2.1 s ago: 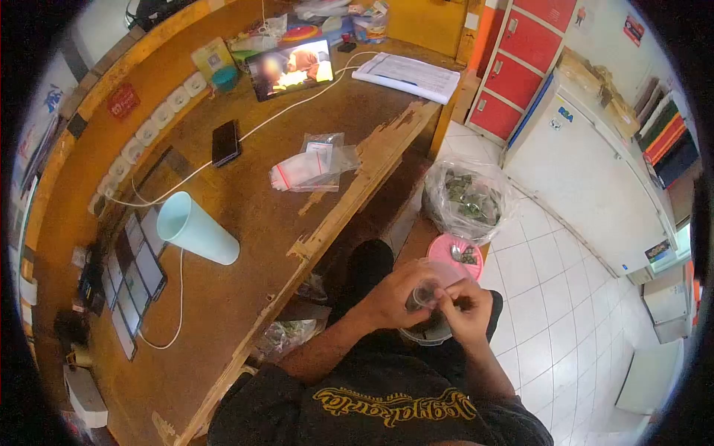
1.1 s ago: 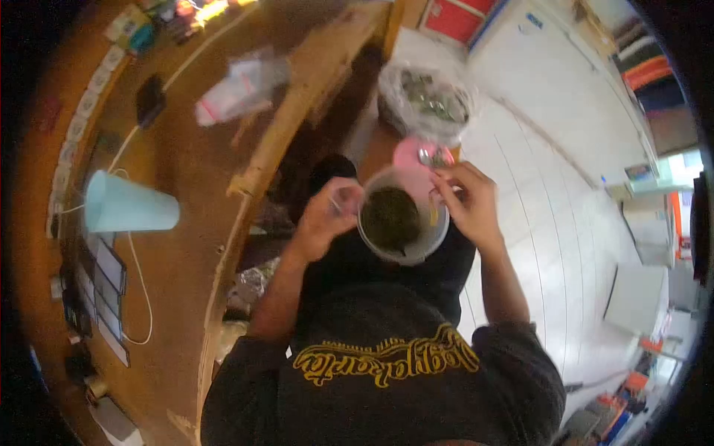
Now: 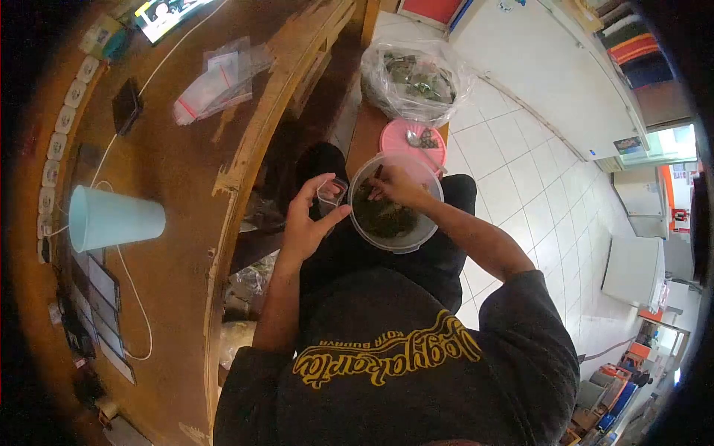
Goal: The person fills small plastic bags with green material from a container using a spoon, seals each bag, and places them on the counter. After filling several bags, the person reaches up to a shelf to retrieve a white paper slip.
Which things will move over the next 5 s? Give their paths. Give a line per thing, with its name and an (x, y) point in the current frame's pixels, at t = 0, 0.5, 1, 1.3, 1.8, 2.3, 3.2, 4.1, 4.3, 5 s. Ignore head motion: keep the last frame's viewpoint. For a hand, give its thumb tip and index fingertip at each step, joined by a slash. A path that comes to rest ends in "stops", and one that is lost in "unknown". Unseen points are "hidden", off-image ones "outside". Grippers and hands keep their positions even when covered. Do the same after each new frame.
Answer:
small clear zip bag: (331, 195) (347, 198) (393, 182) (384, 178) (404, 185) (408, 185) hidden hidden hidden hidden
small clear zip bag: hidden hidden hidden hidden hidden hidden hidden (254, 41) (304, 150) (375, 179)
black spoon: (374, 187) (418, 170) (435, 177) hidden hidden hidden hidden hidden hidden hidden
left hand: (347, 209)/(335, 178) (364, 211)/(346, 181) (409, 191)/(395, 168) (388, 173)/(385, 158) (389, 173)/(395, 175) (399, 180)/(399, 176) (345, 157)/(347, 139) (317, 179)/(312, 168) (301, 156)/(285, 122) (380, 191)/(362, 175)
right hand: (368, 181)/(371, 181) (421, 163)/(417, 166) (452, 187)/(452, 184) (405, 220)/(400, 210) (419, 183)/(417, 175) (412, 185)/(413, 177) (458, 75)/(458, 69) (270, 52)/(270, 45) (331, 154)/(314, 154) (396, 191)/(393, 184)

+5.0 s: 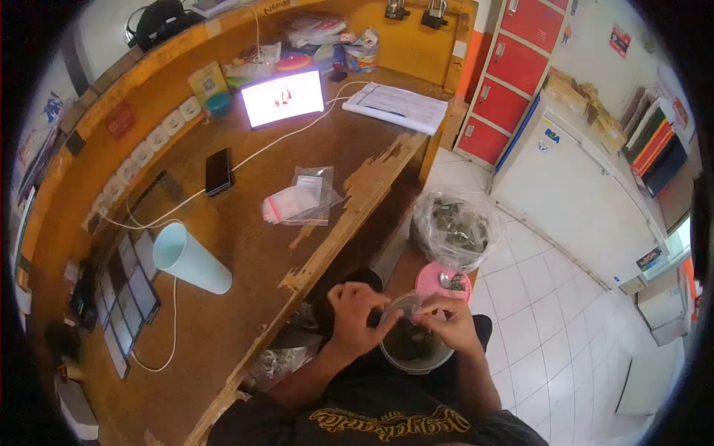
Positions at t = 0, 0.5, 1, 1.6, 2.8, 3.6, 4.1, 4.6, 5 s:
small clear zip bag: (404, 311) (404, 311) (410, 306) (413, 320) (360, 318) (354, 322) (363, 323) stops
left hand: (405, 321)/(395, 307) (409, 328)/(405, 320) (403, 309)/(398, 293) (421, 337)/(422, 308) (364, 329)/(368, 308) (362, 321)/(365, 311) (373, 323)/(373, 311) stops
right hand: (417, 323)/(416, 317) (408, 332)/(414, 332) (420, 316)/(428, 320) (413, 331)/(419, 326) (407, 327)/(413, 324) (414, 317)/(412, 315) (415, 318)/(414, 313) (409, 322)/(404, 316) (413, 317)/(414, 314)

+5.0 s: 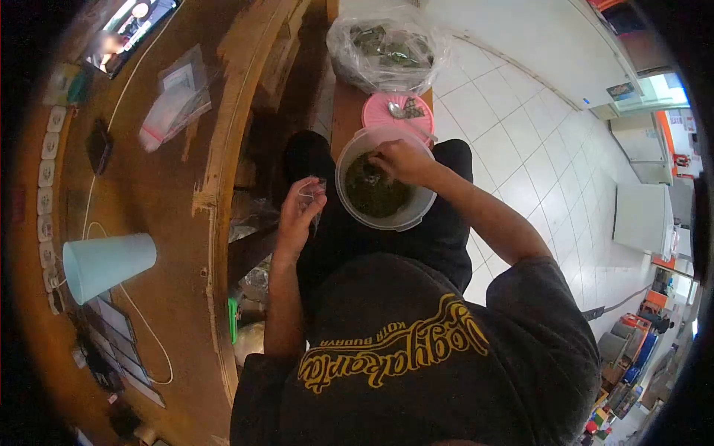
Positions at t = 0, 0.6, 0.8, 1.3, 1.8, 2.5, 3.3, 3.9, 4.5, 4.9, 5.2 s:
small clear zip bag: (311, 200) (318, 196) (316, 198) (319, 188) (315, 189) (310, 189) (309, 196) (312, 198) (321, 191) (366, 178) (391, 169)
black spoon: hidden hidden hidden hidden hidden hidden hidden (371, 186) (411, 159) (434, 148) (414, 169)
left hand: (323, 196)/(318, 180) (330, 193)/(324, 177) (327, 195)/(321, 177) (333, 188)/(327, 173) (327, 189)/(319, 172) (321, 188)/(316, 172) (320, 193)/(314, 178) (324, 195)/(314, 179) (338, 202)/(323, 170) (377, 191)/(361, 160) (400, 170)/(391, 146)
right hand: (373, 165)/(372, 161) (367, 204)/(372, 193) (366, 201)/(372, 193) (406, 189)/(409, 188) (419, 110)/(418, 112) (355, 186)/(356, 181) (382, 170)/(380, 160) (368, 177)/(372, 171) (417, 151)/(419, 156) (461, 135)/(460, 145) (427, 182)/(430, 179)

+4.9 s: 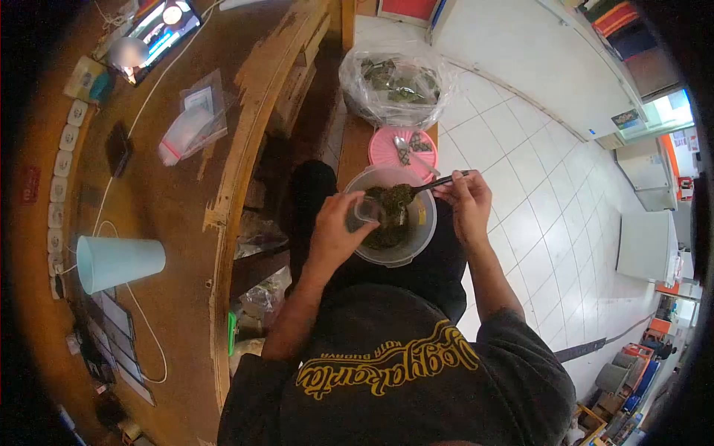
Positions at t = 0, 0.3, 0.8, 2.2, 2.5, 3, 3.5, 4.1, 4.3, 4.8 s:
small clear zip bag: (365, 211) (389, 203) (386, 201) (379, 181) (388, 181) (369, 127) hidden hidden hidden hidden
small clear zip bag: hidden hidden hidden hidden hidden hidden hidden (193, 133) (194, 115) (299, 210)
black spoon: (431, 185) (408, 205) hidden hidden hidden hidden hidden hidden hidden hidden
left hand: (375, 224)/(361, 194) (398, 205)/(390, 182) (387, 200)/(382, 185) (361, 178)/(362, 174) (375, 180)/(373, 178) (333, 137)/(333, 129) (322, 199)/(323, 187) (300, 196)/(303, 186) (282, 203)/(276, 192) (298, 206)/(283, 203)
right hand: (457, 173)/(456, 182) (420, 218)/(423, 216) (414, 216)/(416, 202) (396, 189)/(398, 178) (386, 187)/(389, 174) (396, 120)/(391, 116) (209, 105)/(211, 92) (205, 128)/(212, 125) (200, 104)/(203, 99) (320, 204)/(309, 199)

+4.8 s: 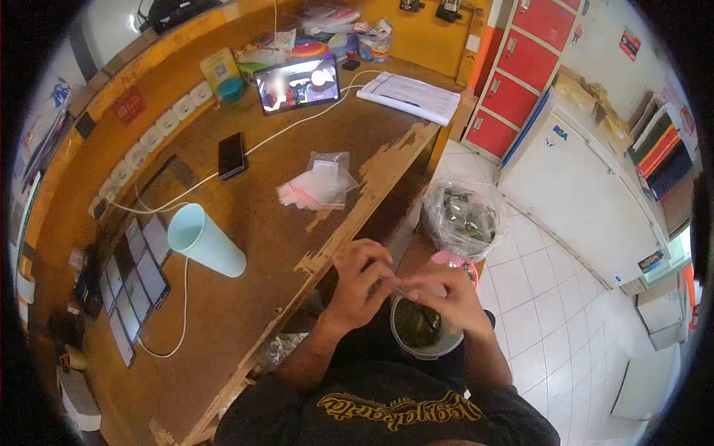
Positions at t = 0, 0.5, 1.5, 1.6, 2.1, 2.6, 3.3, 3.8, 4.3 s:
small clear zip bag: (398, 287) (437, 291) (431, 287) (432, 292) (417, 296) (404, 288) (376, 299) (378, 299) (381, 301)
left hand: (399, 284)/(390, 278) (428, 302)/(422, 302) (421, 289)/(420, 271) (425, 301)/(435, 278) (418, 307)/(416, 289) (410, 301)/(411, 278) (375, 312)/(383, 286) (384, 308)/(386, 287) (388, 306)/(388, 288)
right hand: (414, 288)/(408, 282) (427, 314)/(432, 313) (441, 294)/(445, 302) (439, 294)/(441, 300) (431, 303)/(432, 297) (438, 284)/(441, 279) (425, 321)/(428, 312) (426, 309)/(432, 307) (419, 296)/(417, 298)

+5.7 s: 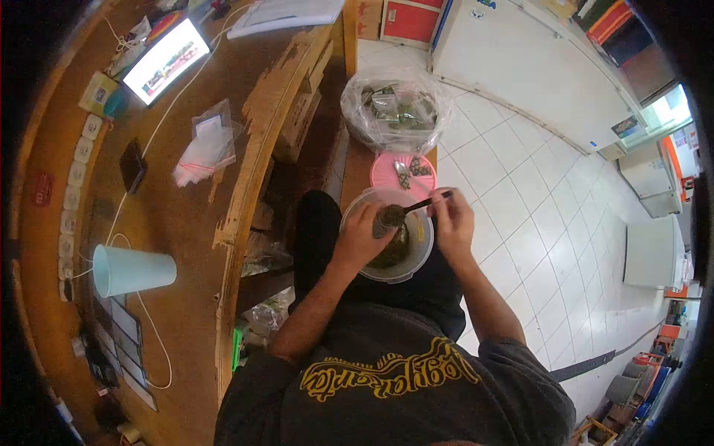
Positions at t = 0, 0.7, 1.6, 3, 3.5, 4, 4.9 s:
small clear zip bag: (383, 224) (368, 224) (382, 227) (368, 219) (399, 105) hidden hidden
small clear zip bag: hidden hidden hidden hidden hidden (200, 158) (320, 236)
left hand: (393, 229)/(385, 204) (382, 224)/(370, 206) (374, 229)/(369, 209) (358, 211)/(354, 206) (342, 217)/(328, 194) (318, 233)/(301, 218) (324, 234)/(306, 227)
right hand: (434, 197)/(433, 197) (435, 203)/(431, 210) (397, 227)/(397, 222) (385, 219)/(385, 213) (396, 97)/(394, 95) (213, 158)/(215, 153) (340, 237)/(335, 234)

